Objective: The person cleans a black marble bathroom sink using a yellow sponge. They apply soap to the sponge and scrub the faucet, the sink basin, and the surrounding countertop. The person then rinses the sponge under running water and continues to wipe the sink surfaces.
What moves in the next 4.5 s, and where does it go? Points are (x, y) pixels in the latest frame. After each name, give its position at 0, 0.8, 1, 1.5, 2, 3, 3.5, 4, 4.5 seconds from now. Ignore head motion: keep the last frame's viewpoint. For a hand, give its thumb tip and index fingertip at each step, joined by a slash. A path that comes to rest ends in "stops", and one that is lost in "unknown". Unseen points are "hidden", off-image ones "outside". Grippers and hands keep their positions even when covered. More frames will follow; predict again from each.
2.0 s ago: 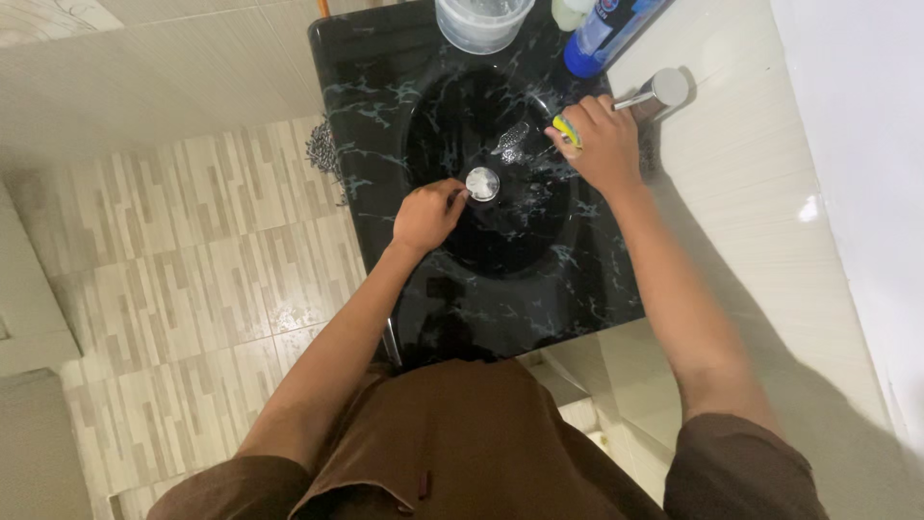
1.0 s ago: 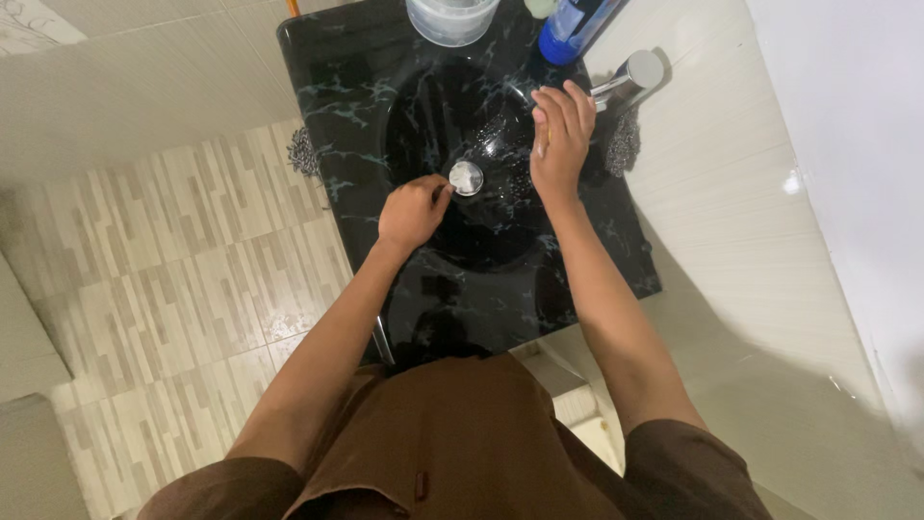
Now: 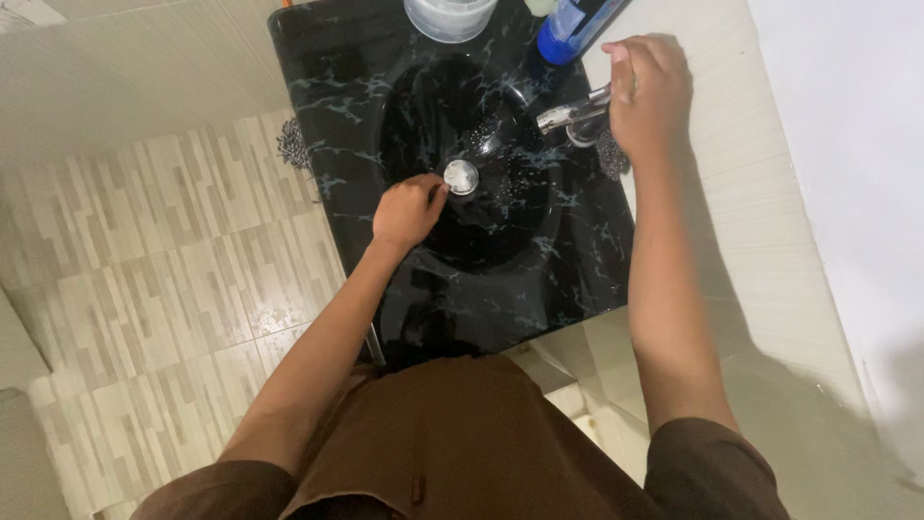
yellow and green sponge: (635, 110) (616, 74) (640, 70) (642, 78) (644, 85) (601, 143) (633, 65) (636, 59) (619, 71)
right hand: (625, 53)/(611, 57) (633, 46)/(629, 55) (641, 22)/(639, 32) (637, 13)/(634, 23) (630, 57)/(637, 54) (591, 140)/(599, 127) (635, 83)/(650, 38) (638, 60)/(648, 33) (622, 83)/(630, 40)

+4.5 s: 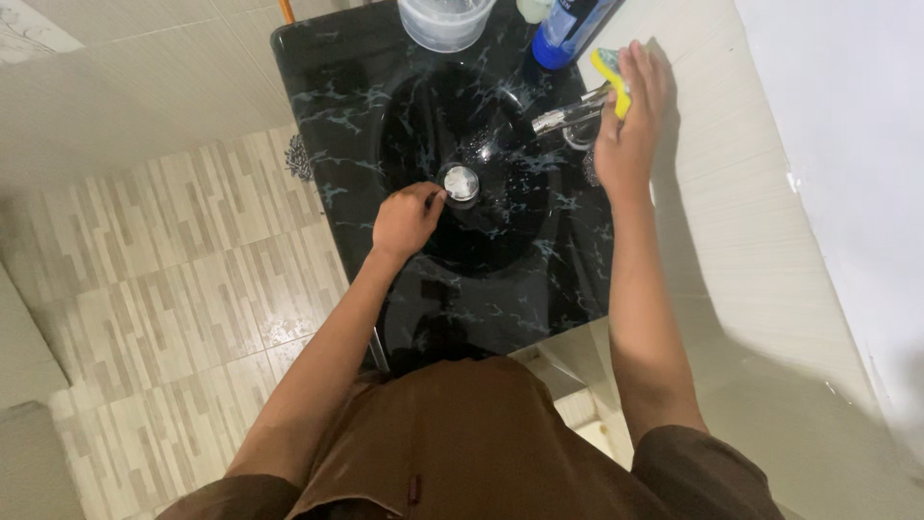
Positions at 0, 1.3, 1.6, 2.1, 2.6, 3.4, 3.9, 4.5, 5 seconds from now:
yellow and green sponge: (612, 78) (546, 119) (543, 125) (536, 129) (538, 141) (539, 108) (538, 106) (537, 126) (563, 118)
right hand: (615, 89)/(622, 47) (565, 147)/(566, 95) (566, 128)/(549, 100) (534, 133)/(546, 122) (539, 141)/(527, 103) (531, 92)/(545, 106) (529, 106)/(533, 95) (536, 119)/(555, 76) (550, 113)/(551, 123)

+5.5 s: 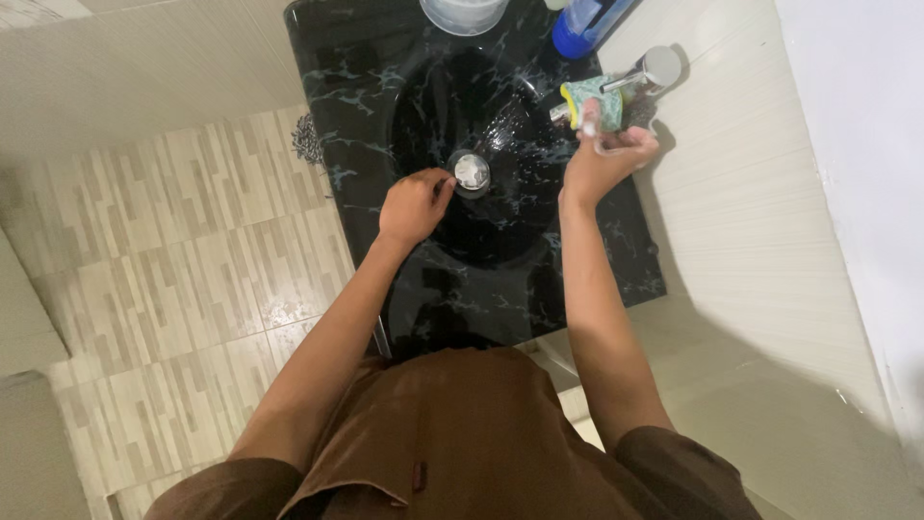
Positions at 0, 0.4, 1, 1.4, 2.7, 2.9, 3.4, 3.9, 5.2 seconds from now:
yellow and green sponge: (592, 104) (589, 96) (594, 101) (589, 108) (597, 107) (595, 106) (586, 103) (587, 106) (488, 182)
left hand: (453, 181)/(448, 183) (452, 182)/(447, 182) (455, 182)/(449, 183) (455, 184)/(450, 184) (455, 179)/(450, 180) (455, 178)/(450, 178) (454, 180)/(449, 180) (456, 179)/(451, 181) (485, 184)/(484, 183)
right hand: (593, 107)/(626, 130) (589, 85)/(571, 104) (610, 70)/(596, 64) (616, 66)/(594, 83) (640, 119)/(593, 92) (639, 122)/(590, 93) (598, 88)/(577, 84) (606, 85)/(570, 96) (498, 190)/(516, 167)

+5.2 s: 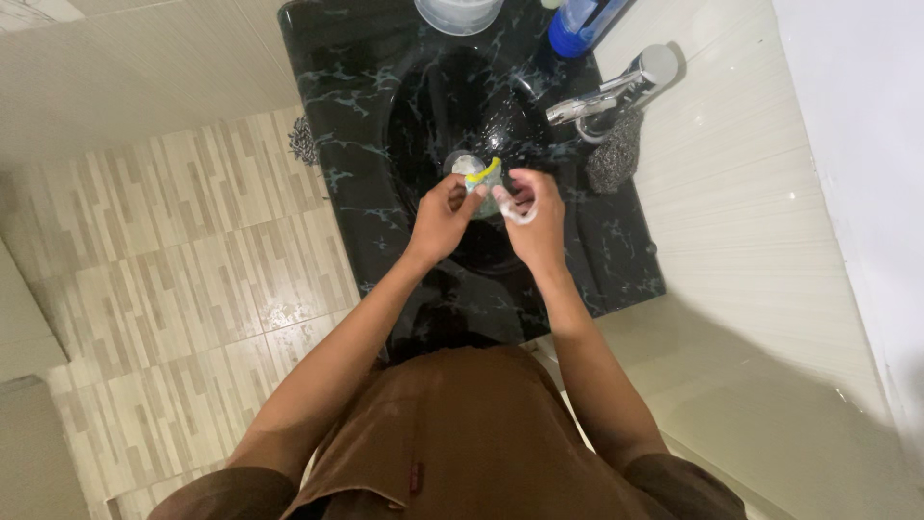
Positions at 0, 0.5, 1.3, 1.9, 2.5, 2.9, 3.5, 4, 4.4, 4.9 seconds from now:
yellow and green sponge: (485, 185) (585, 116) (571, 113) (496, 198) (609, 115) (585, 104) (599, 83) (593, 91) (585, 92) (583, 90)
left hand: (482, 187)/(482, 186) (474, 195)/(475, 187) (484, 198)/(486, 192) (499, 203)/(498, 183) (475, 194)/(479, 181) (474, 195)/(480, 189) (491, 194)/(497, 191) stops
right hand: (496, 193)/(514, 170) (594, 151)/(604, 110) (587, 137)/(575, 101) (508, 207)/(503, 193) (616, 124)/(625, 105) (598, 127)/(592, 91) (604, 95)/(607, 78) (589, 132)/(611, 90) (580, 106)/(601, 81) (575, 112)/(603, 79)

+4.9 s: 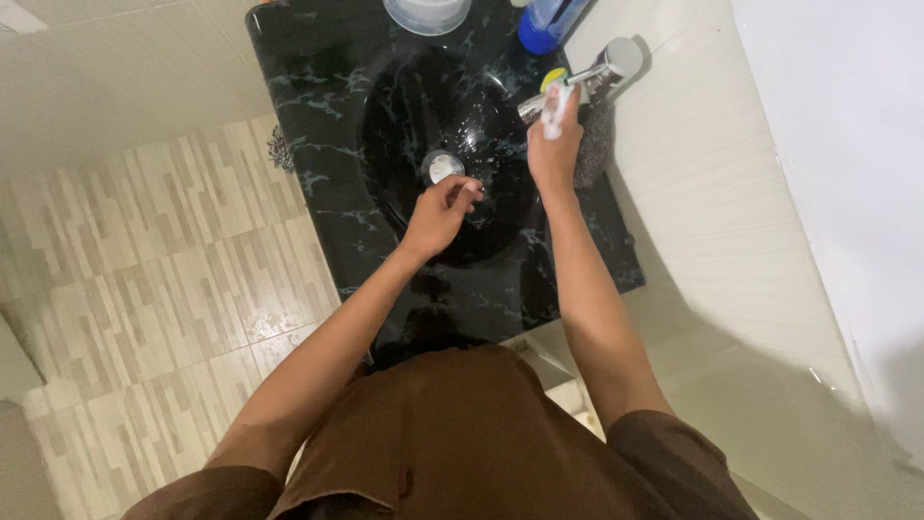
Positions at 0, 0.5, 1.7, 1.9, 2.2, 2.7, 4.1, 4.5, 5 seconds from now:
yellow and green sponge: (554, 85) (560, 86) (478, 183) (480, 183) (491, 194) (644, 75) (611, 62) (504, 181) (477, 194)
right hand: (547, 107)/(572, 74) (558, 96)/(554, 88) (494, 176)/(462, 163) (470, 197)/(479, 175) (497, 199)/(488, 194) (634, 113)/(654, 78) (605, 103)/(606, 56) (522, 180)/(514, 173) (565, 174)/(597, 143)

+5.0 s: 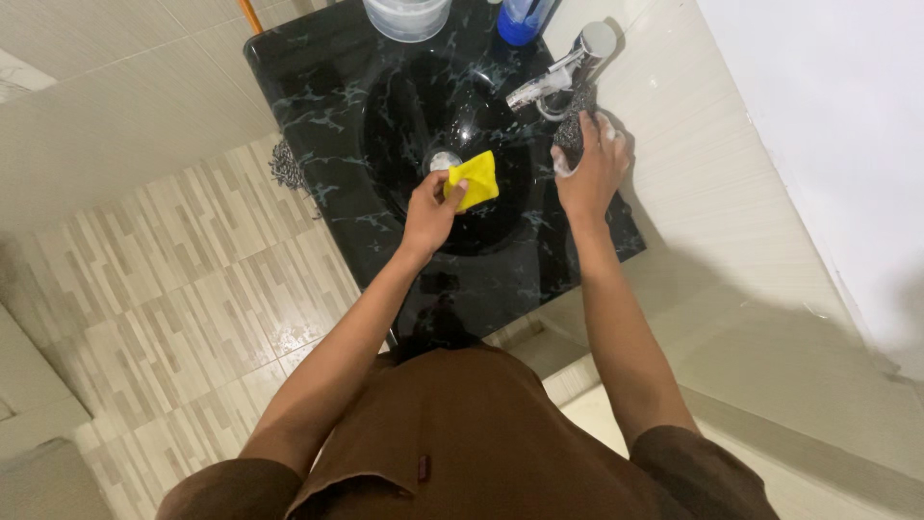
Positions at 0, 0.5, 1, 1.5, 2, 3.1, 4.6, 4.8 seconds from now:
yellow and green sponge: (472, 181) (492, 189) (609, 90) (584, 75) (578, 93) (589, 73) (580, 98) (570, 105)
steel wool scrubber: (573, 134) (601, 168) stops
left hand: (463, 184)/(462, 179) (482, 190)/(479, 190) (471, 183)/(476, 182) (462, 185)/(470, 187) (456, 186)/(462, 187) (449, 183)/(457, 183) (459, 186)/(465, 188) (457, 187)/(465, 189)
right hand: (556, 151)/(584, 116) (533, 185)/(563, 153) (599, 103)/(619, 77) (572, 87)/(600, 60) (582, 107)/(582, 80) (599, 99)/(601, 55) (576, 108)/(571, 100) (565, 102)/(562, 99)

